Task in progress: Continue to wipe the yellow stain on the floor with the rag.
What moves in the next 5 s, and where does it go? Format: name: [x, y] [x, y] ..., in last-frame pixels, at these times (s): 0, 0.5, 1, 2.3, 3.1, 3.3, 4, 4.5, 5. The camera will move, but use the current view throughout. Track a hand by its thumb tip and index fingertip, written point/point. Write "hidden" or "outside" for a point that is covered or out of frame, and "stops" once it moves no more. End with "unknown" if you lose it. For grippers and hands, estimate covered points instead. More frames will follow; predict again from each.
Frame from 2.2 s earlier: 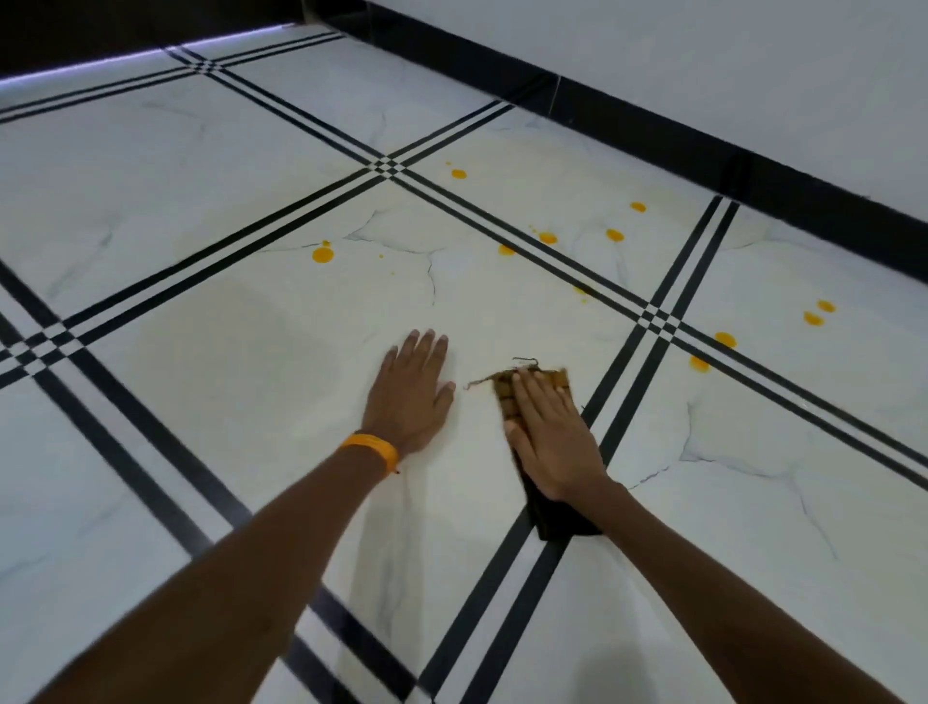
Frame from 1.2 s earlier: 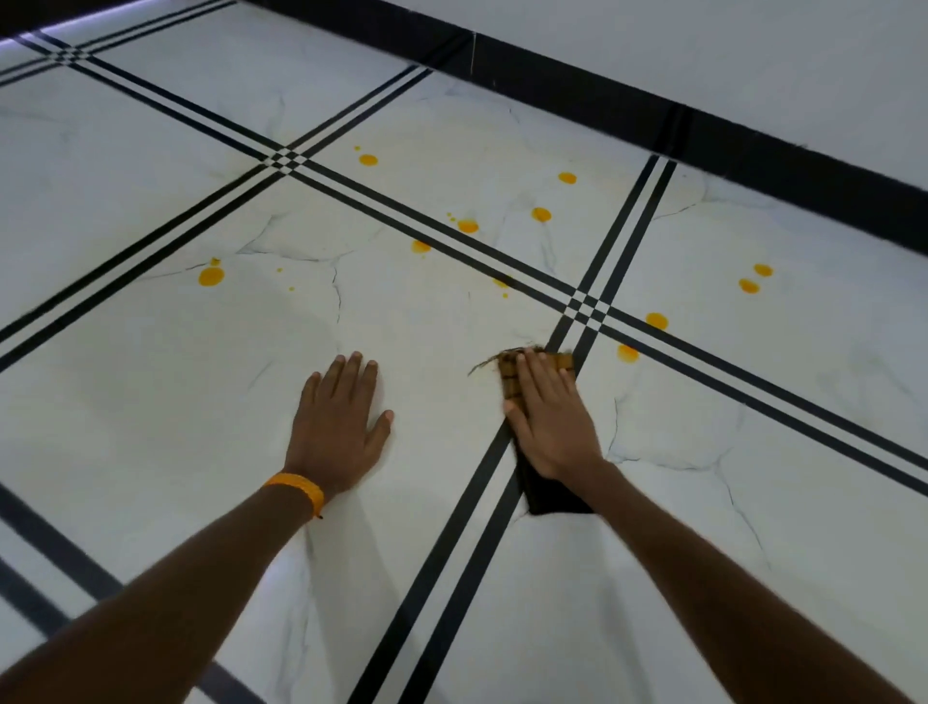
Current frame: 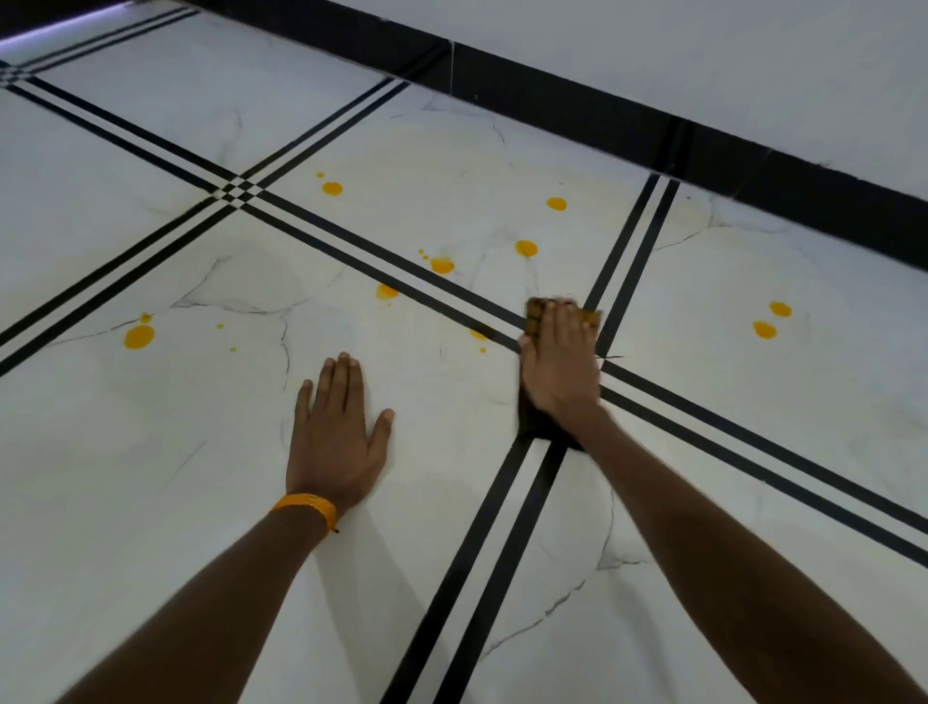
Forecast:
brown and black checked rag: [560, 373] [462, 382] [460, 417] [368, 426] [226, 358] [250, 326] [130, 348] [146, 384] [287, 412]
left hand: [384, 410]/[348, 363] [382, 408]/[350, 361] [382, 410]/[350, 362] [75, 467]/[25, 426] [57, 431]/[8, 390] [57, 432]/[7, 390] [44, 434]/[14, 390] stops
right hand: [528, 334]/[554, 310] [428, 355]/[445, 318] [417, 401]/[418, 353] [311, 412]/[326, 359] [165, 344]/[193, 305] [192, 319]/[206, 281] [66, 334]/[81, 298] [77, 378]/[97, 333] [237, 412]/[239, 366]

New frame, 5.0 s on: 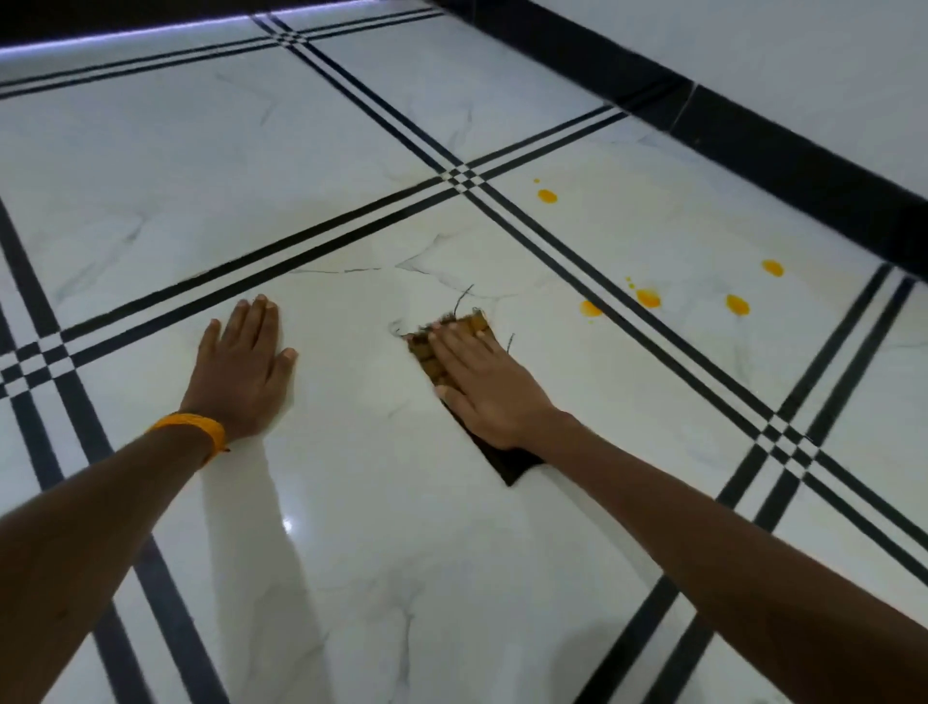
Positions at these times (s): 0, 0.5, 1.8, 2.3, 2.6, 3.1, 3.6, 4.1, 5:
brown and black checked rag: [480, 396] [624, 360] [601, 310] [639, 292] [616, 256] [540, 203] [513, 203] [541, 231] [635, 286]
left hand: [284, 350]/[263, 307] [490, 323]/[482, 281] [493, 319]/[484, 282] [471, 252]/[447, 221] stops
right hand: [443, 382]/[445, 338] [589, 326]/[603, 296] [578, 277]/[597, 256] [616, 253]/[635, 235] [593, 223]/[613, 210] [515, 176]/[520, 161] [488, 177]/[492, 156] [515, 204]/[517, 184] [607, 256]/[617, 237]

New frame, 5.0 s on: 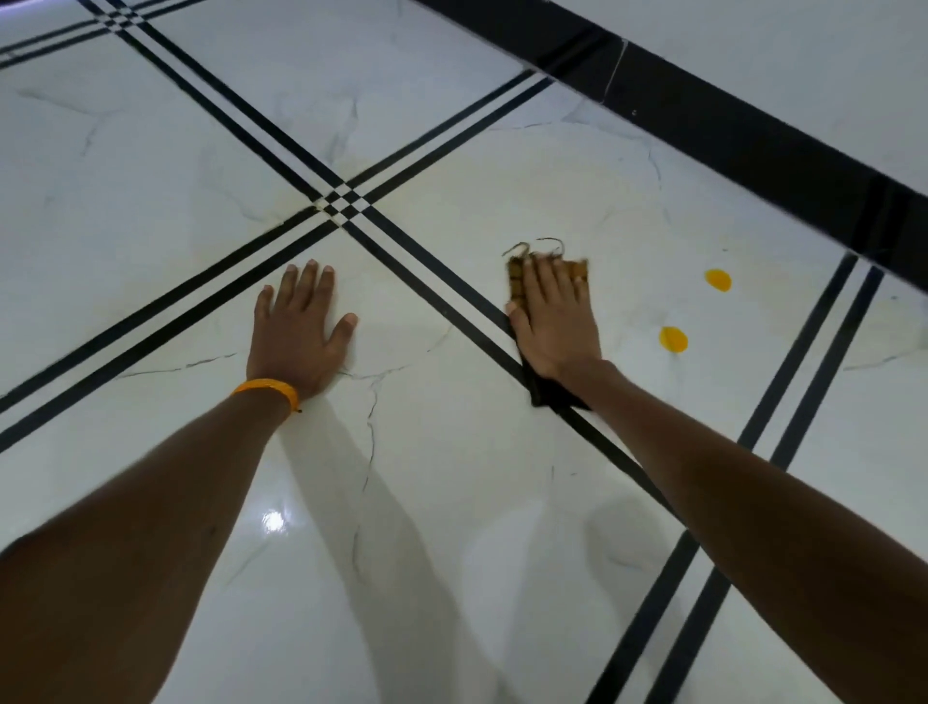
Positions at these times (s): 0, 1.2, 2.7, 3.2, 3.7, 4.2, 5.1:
brown and black checked rag: [552, 331] [698, 372] [659, 263] [641, 298] [660, 360] [768, 506] outside
left hand: [346, 318]/[323, 273] [555, 333]/[540, 282] [556, 328]/[541, 276] [554, 328]/[541, 278] [555, 331]/[539, 280] [552, 331]/[539, 286] [813, 444]/[807, 391]
right hand: [514, 303]/[531, 267] [676, 325]/[701, 298] [639, 227]/[667, 212] [618, 266]/[644, 242] [636, 324]/[655, 289] [731, 466]/[747, 411] outside

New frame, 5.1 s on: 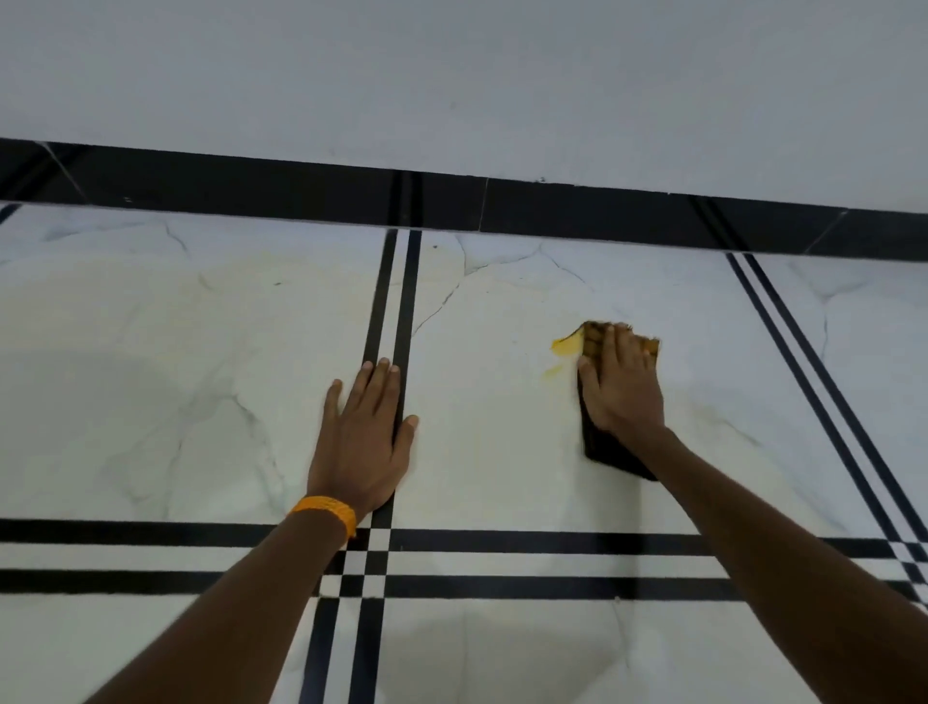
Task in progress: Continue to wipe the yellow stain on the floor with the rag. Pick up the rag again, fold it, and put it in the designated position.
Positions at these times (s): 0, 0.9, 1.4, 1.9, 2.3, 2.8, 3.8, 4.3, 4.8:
brown and black checked rag: [619, 398] [563, 408] [545, 431] [354, 543] [326, 575] [223, 588] [27, 617] [27, 614] [51, 600]
left hand: [408, 414]/[389, 369] [408, 414]/[390, 367] [406, 415]/[387, 369] [233, 509]/[208, 449] [174, 562]/[152, 496] [187, 538]/[220, 517] [34, 553]/[26, 503] outside outside
right hand: [586, 359]/[610, 335] [518, 383]/[529, 343] [501, 401]/[524, 357] [291, 547]/[302, 471] [319, 528]/[315, 524] [194, 523]/[202, 510] [123, 488]/[92, 486] outside/[30, 496] [38, 404]/[59, 377]

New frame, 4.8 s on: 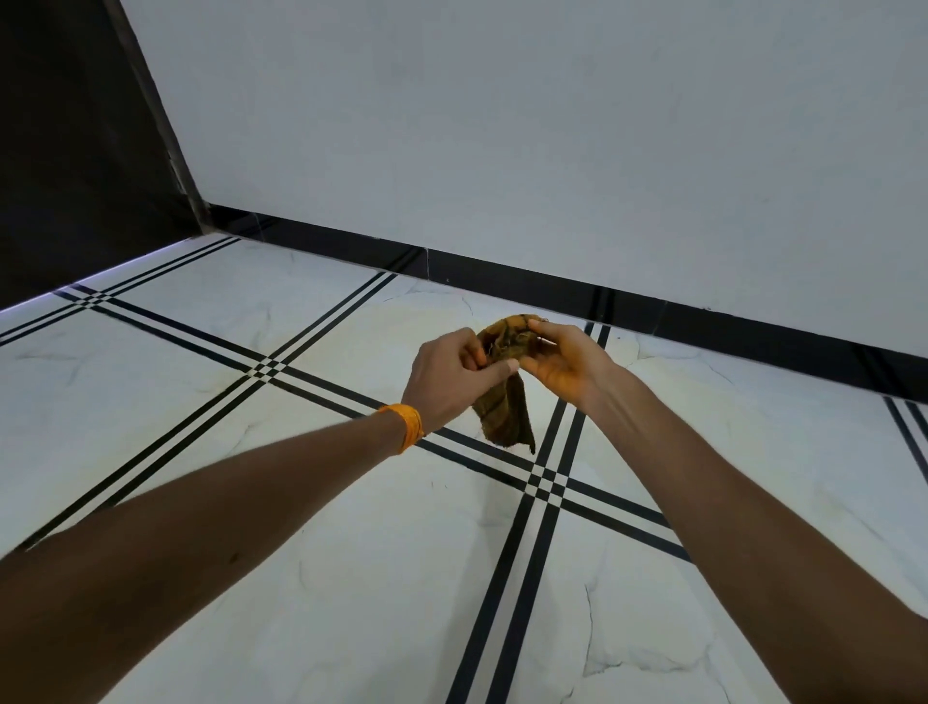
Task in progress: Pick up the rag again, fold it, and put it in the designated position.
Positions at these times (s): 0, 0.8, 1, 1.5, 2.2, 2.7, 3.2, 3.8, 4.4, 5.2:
brown and black checked rag: [505, 386] [508, 381] [488, 397] [520, 394] [526, 375] [485, 387] [507, 379] [528, 368] [510, 367] [501, 371]
left hand: [512, 359]/[483, 358] [503, 354]/[490, 345] [510, 344]/[500, 332] [500, 362]/[490, 363] [521, 327]/[514, 336] [531, 301]/[529, 305] [485, 330]/[454, 304] [522, 329]/[532, 377] [499, 338]/[482, 305] [460, 345]/[465, 319]
right hand: [526, 327]/[515, 326] [549, 334]/[539, 326] [546, 346]/[562, 326] [520, 322]/[511, 321] [532, 315]/[525, 315] [506, 358]/[500, 347] [518, 313]/[490, 332] [589, 289]/[543, 301] [554, 338]/[530, 344] [553, 368]/[555, 344]

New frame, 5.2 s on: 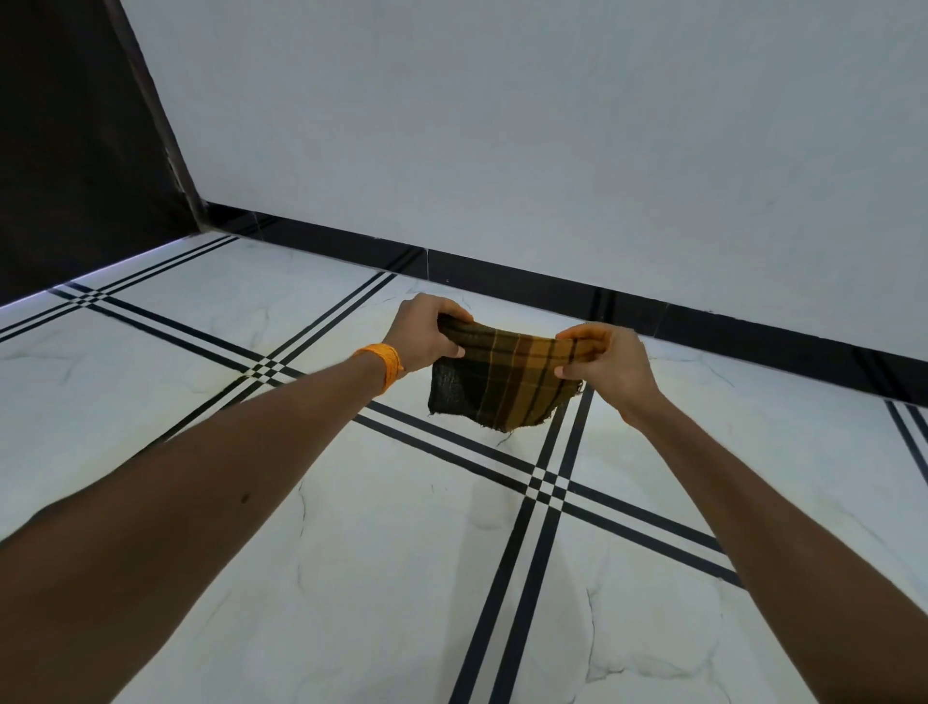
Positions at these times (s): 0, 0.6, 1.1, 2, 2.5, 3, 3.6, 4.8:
brown and black checked rag: [503, 373] [499, 395] [503, 379] [523, 367] [513, 347] [606, 210] hidden hidden
left hand: [462, 347]/[467, 321] [490, 299]/[486, 329] [459, 339]/[475, 329] [513, 373]/[517, 357] [524, 311]/[522, 309] [598, 180]/[594, 179] unknown
right hand: [556, 371]/[558, 346] [550, 361]/[521, 396] [553, 373]/[569, 336] [509, 320]/[507, 328] [536, 303]/[521, 336] [622, 159]/[597, 175] unknown

